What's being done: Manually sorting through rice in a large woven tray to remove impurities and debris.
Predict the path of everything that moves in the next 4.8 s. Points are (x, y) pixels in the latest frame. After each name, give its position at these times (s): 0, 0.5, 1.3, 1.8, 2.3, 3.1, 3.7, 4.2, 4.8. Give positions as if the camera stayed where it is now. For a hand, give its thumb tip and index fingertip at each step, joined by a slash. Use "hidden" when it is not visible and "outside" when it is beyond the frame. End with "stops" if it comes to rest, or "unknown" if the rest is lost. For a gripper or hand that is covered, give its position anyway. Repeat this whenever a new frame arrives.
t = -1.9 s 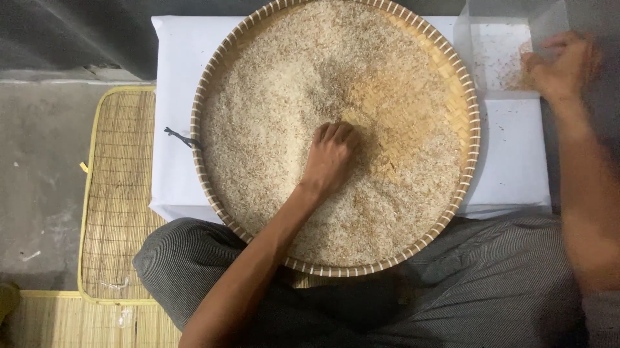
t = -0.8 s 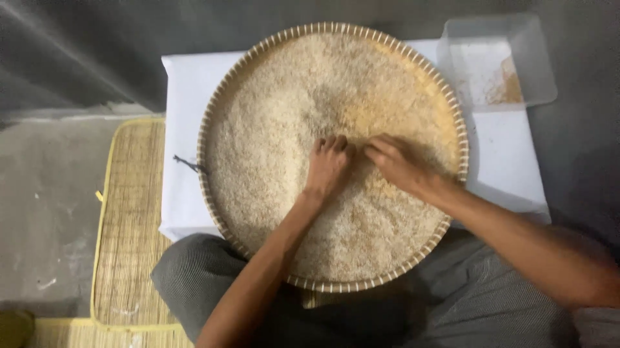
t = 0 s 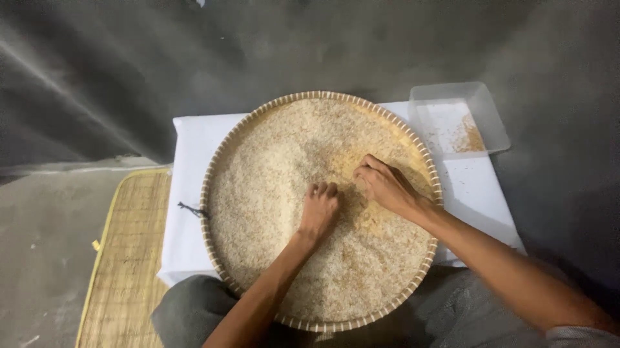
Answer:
left hand: (331, 202)/(335, 197) (334, 199)/(336, 197) (329, 191)/(332, 189) (336, 189)/(333, 180) (339, 191)/(340, 180) (336, 199)/(335, 198) (331, 197)/(333, 196) (328, 195)/(327, 193) (327, 189)/(326, 173)
right hand: (360, 176)/(359, 179) (385, 159)/(379, 158) (475, 124)/(473, 111) (345, 186)/(339, 181) (348, 188)/(345, 188) (393, 156)/(390, 156) (349, 189)/(341, 181) (359, 185)/(355, 184) (475, 127)/(468, 121)

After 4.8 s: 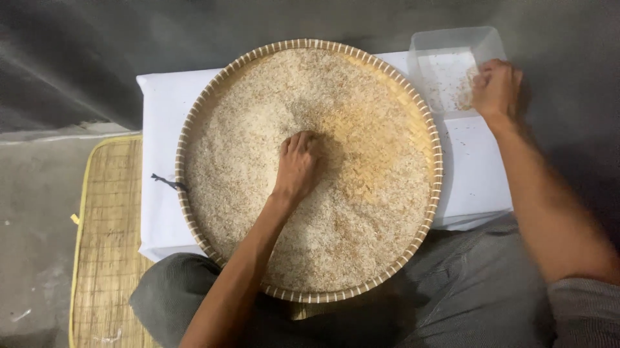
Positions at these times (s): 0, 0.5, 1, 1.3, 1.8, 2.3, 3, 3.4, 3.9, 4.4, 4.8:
left hand: (322, 156)/(321, 139) (323, 159)/(318, 142) (320, 161)/(316, 144) (315, 159)/(314, 146) (314, 160)/(315, 148) (320, 158)/(318, 146) (297, 157)/(315, 131) (301, 151)/(315, 135) (314, 160)/(316, 161) (318, 160)/(322, 155) (312, 157)/(316, 151)
right hand: (487, 81)/(480, 74) (403, 116)/(398, 105) (327, 141)/(320, 136) (328, 138)/(323, 134) (377, 108)/(374, 89) (426, 75)/(422, 63) (367, 137)/(352, 133) (358, 156)/(356, 156) (434, 87)/(427, 79) (361, 155)/(344, 145) (348, 166)/(342, 168)

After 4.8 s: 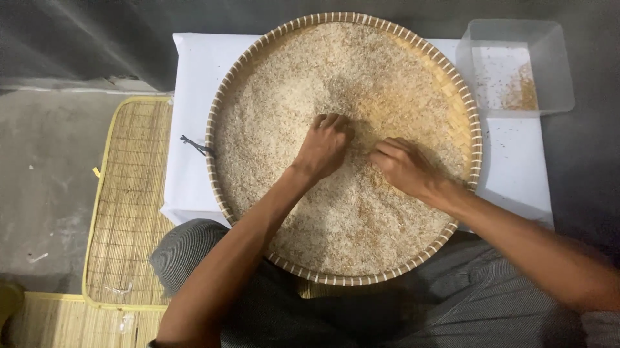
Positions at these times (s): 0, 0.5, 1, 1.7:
left hand: (344, 142)/(349, 136) (352, 151)/(355, 149) (365, 130)/(362, 138) (365, 118)/(374, 118)
right hand: (380, 155)/(374, 157) (424, 108)/(417, 103) (548, 70)/(549, 66) (379, 115)/(376, 111)

